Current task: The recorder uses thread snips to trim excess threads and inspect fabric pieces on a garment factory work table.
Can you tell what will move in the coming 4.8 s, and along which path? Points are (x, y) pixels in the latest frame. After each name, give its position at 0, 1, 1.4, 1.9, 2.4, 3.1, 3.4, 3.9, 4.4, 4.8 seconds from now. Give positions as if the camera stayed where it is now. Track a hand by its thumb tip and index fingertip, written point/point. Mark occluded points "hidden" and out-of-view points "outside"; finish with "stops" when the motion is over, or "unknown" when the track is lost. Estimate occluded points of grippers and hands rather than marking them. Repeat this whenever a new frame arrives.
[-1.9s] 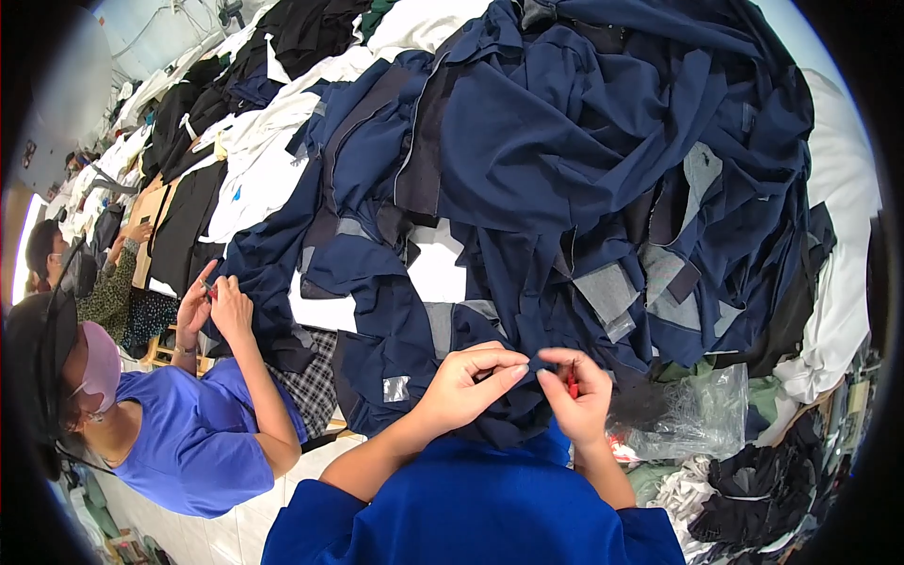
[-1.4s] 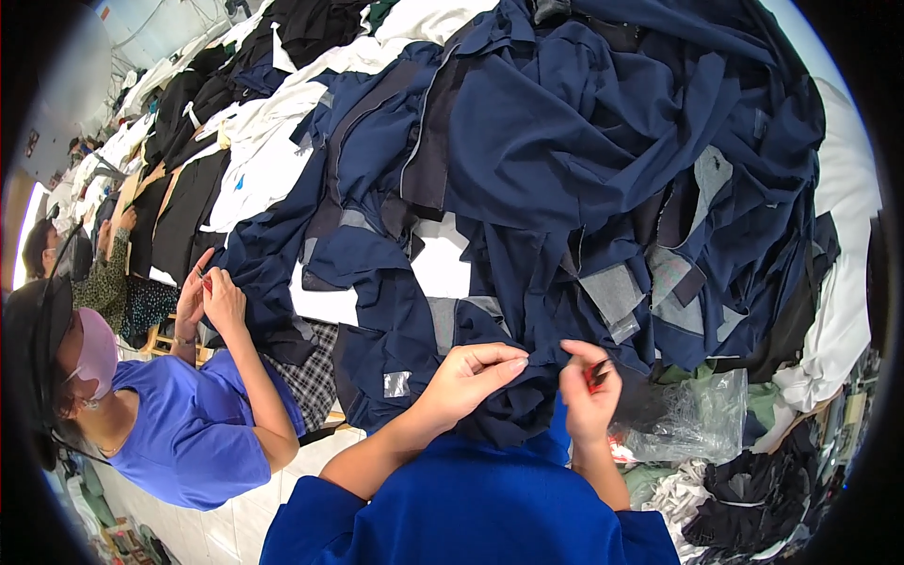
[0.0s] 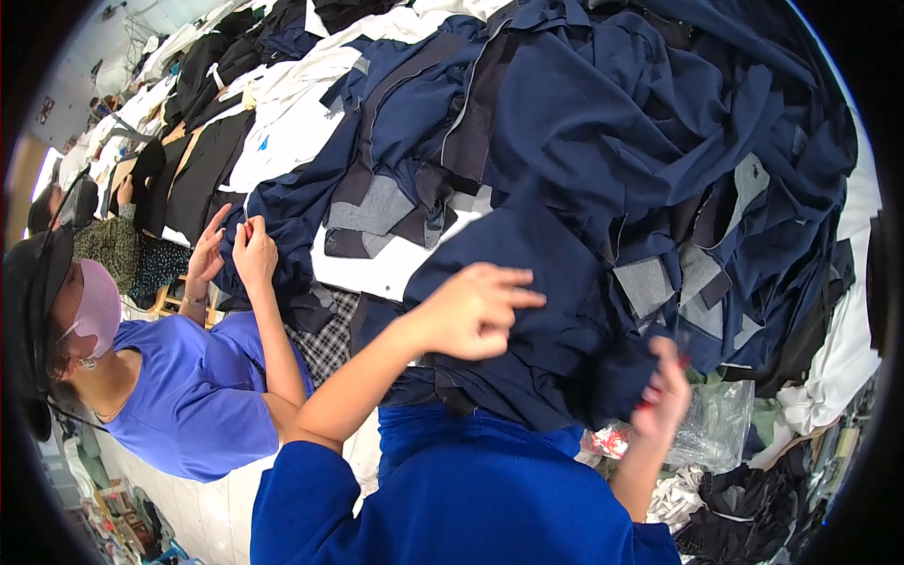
red thread snips: (661, 384) (633, 369) (631, 370) (619, 368) (610, 363) (625, 353) (609, 354) (587, 410) (589, 402) (591, 394)
navy garment with grey patch: (508, 325) (511, 346) (510, 351) stops
left hand: (493, 333)/(482, 324) (506, 344)/(496, 346) (512, 418)/(510, 412) (512, 385)/(500, 372) (494, 368)/(497, 351) (489, 340)/(484, 328) (499, 418)/(512, 414) (508, 409)/(505, 403) (534, 412)/(528, 403) (527, 420)/(525, 412)
right hand: (681, 359)/(670, 350) (642, 341)/(627, 334) (644, 340)/(628, 335) (621, 343)/(607, 338) (603, 343)/(589, 336) (620, 339)/(603, 332) (594, 347)/(586, 333) (568, 412)/(569, 409) (604, 390)/(597, 390) (576, 398)/(576, 381)

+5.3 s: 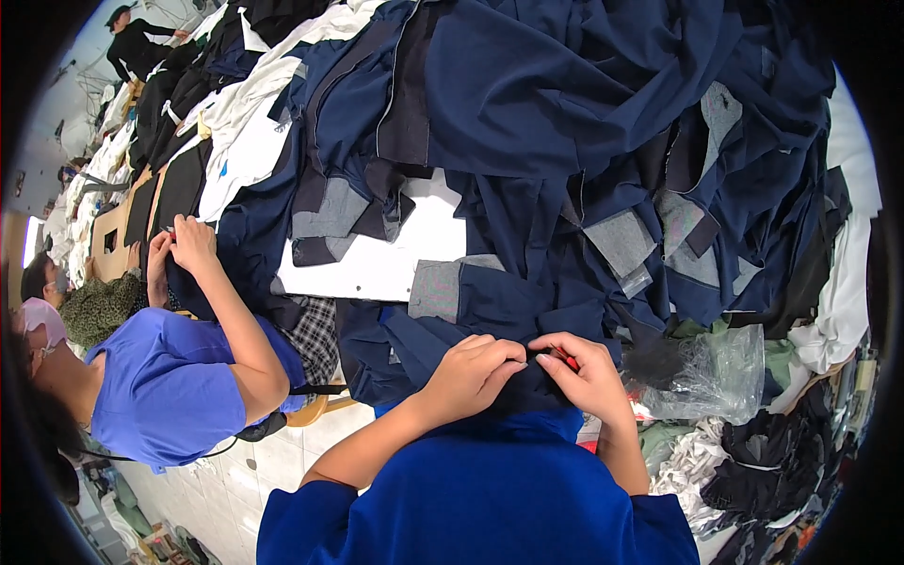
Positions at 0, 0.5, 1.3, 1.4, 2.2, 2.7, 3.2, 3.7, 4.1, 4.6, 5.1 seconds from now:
red thread snips: (568, 360) (563, 359) (556, 357) (556, 357) (533, 348) (536, 335) (542, 327) (552, 334) (560, 340) (570, 348) (586, 362)
navy garment with grey patch: (489, 333) (488, 330) (489, 328) (489, 328) (484, 339) (438, 351) (398, 346) (385, 352) (395, 356) (473, 340) (499, 358)
left hand: (518, 366)/(517, 359) (514, 358)/(513, 348) (502, 344)/(513, 335) (502, 344)/(512, 335) (500, 333)/(513, 315) (507, 329)/(511, 309) (510, 329)/(515, 301) (506, 336)/(509, 303) (511, 365)/(525, 301) (495, 355)/(489, 351) (514, 356)/(498, 351)
right hand: (543, 360)/(538, 344) (558, 340)/(559, 331) (533, 353)/(532, 344) (532, 353)/(532, 344) (527, 354)/(526, 333) (525, 337)/(523, 322) (525, 330)/(525, 315) (519, 328)/(522, 306) (534, 339)/(524, 325) (540, 344)/(541, 341) (551, 362)/(551, 357)

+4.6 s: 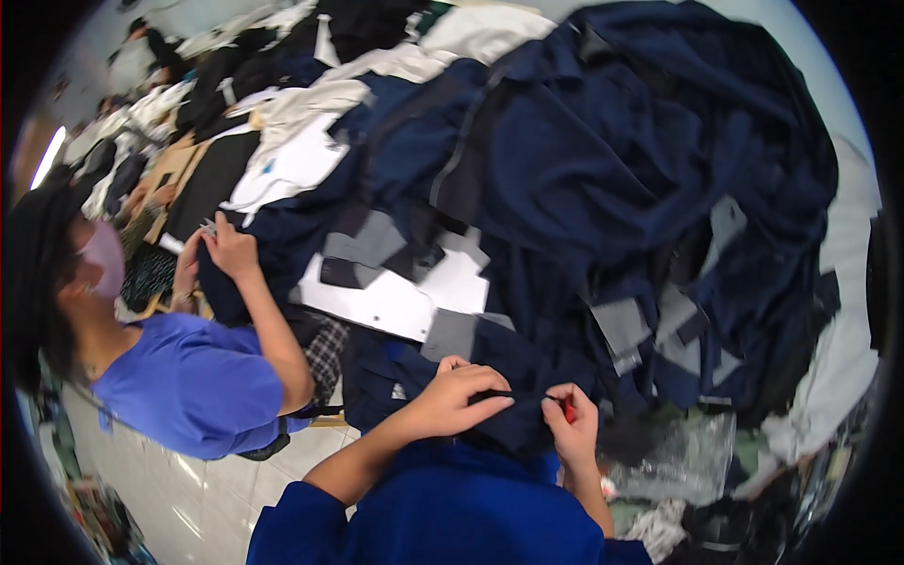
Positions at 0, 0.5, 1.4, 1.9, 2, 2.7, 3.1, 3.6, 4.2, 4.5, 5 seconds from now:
red thread snips: (569, 410) (586, 420) (584, 406) (585, 403) (587, 397) (566, 408) (566, 407) (563, 405) (591, 402) (592, 405) (576, 387)
navy garment with grey patch: (487, 388) (516, 405) (515, 399) (512, 401) (514, 400) (510, 395) stops
left hand: (506, 404)/(501, 400) (530, 404)/(517, 398) (527, 395)/(514, 391) (530, 394)/(516, 389) (530, 390)/(515, 386) (523, 386)/(506, 384) (525, 385)/(506, 387) (524, 387)/(508, 393) (533, 401)/(536, 384) (536, 405)/(543, 393) (536, 401)/(544, 390)
right hand: (544, 402)/(546, 400) (556, 415)/(557, 412) (550, 406)/(557, 399) (551, 404)/(561, 390) (560, 402)/(575, 376) (545, 404)/(564, 379) (545, 405)/(565, 378) (548, 398)/(563, 376) (561, 395)/(562, 394) (560, 398)/(562, 396) (550, 382)/(554, 374)

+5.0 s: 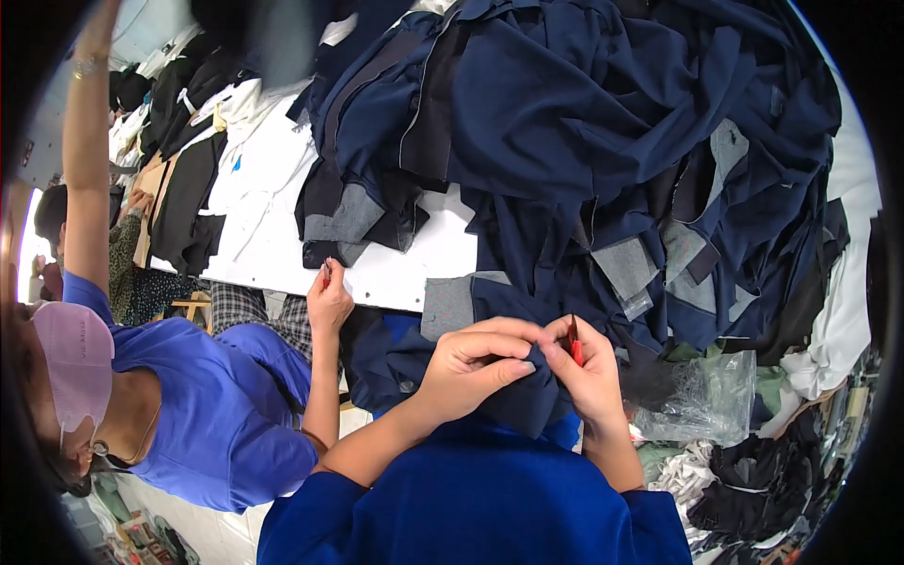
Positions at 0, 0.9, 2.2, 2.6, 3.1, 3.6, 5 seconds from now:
red thread snips: (575, 345) hidden (561, 386) (572, 369) (561, 387) stops
left hand: (530, 368)/(536, 355) (519, 347)/(536, 337) (503, 367)/(520, 358) (511, 375)/(527, 368) (500, 368)/(518, 363) (498, 371)/(515, 376) (501, 371)/(526, 377)

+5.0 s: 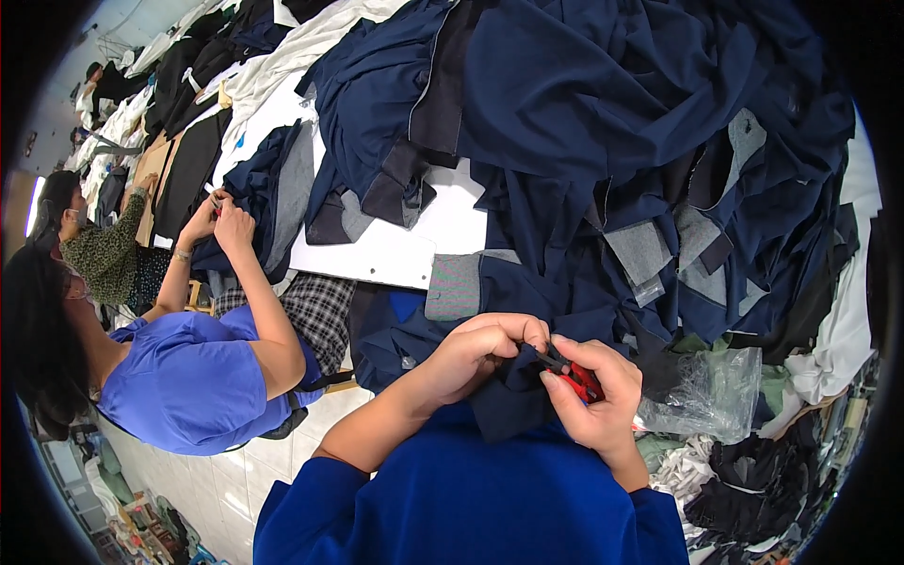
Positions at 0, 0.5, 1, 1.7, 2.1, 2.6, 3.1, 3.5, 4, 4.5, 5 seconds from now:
red thread snips: (572, 376) (568, 375) (572, 376) (568, 377) (581, 340) (600, 353) (566, 368) (567, 369) (567, 350) (568, 367) (585, 378)
left hand: (510, 352)/(536, 359) (509, 348)/(530, 351) (509, 348)/(529, 351) (506, 352)/(524, 356) (516, 367)/(531, 373) (510, 340)/(526, 346) (510, 344)/(521, 343) (512, 346)/(524, 346) (519, 352)/(532, 352) (512, 344)/(525, 341) (523, 359)/(541, 368)
right hand: (548, 374)/(558, 343) (547, 377)/(559, 343) (548, 376)/(560, 344) (546, 377)/(557, 342) (559, 342)/(573, 309) (577, 349)/(593, 317) (541, 369)/(555, 336) (542, 371)/(556, 339) (559, 347)/(565, 320) (543, 366)/(556, 334) (548, 358)/(552, 347)

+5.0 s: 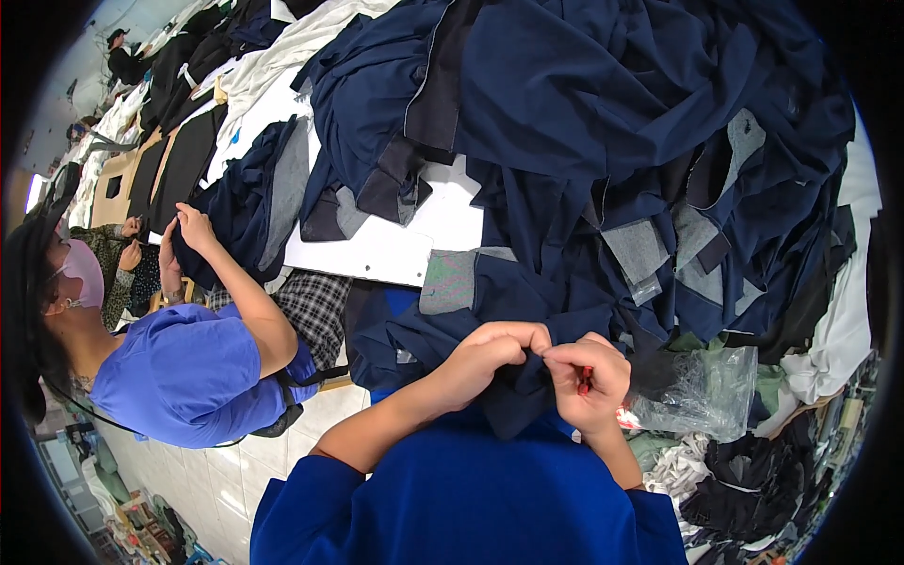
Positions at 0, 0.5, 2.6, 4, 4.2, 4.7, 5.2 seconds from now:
red thread snips: (583, 377) (598, 352) (566, 355) (610, 351) (603, 326) (591, 345) (592, 348)
navy garment with grey patch: (497, 356) (500, 356) (495, 339) stops
left hand: (522, 358)/(539, 367) (529, 355)/(549, 368) (527, 324)/(522, 286) (531, 330)/(515, 266) (531, 332)/(518, 269) (539, 336)/(525, 271) (540, 334)/(528, 271)
right hand: (546, 357)/(550, 346) (567, 345)/(568, 345) (544, 358)/(557, 338) (582, 331)/(588, 319) (574, 318)/(575, 316) (568, 321)/(569, 321) (565, 329)/(568, 322)

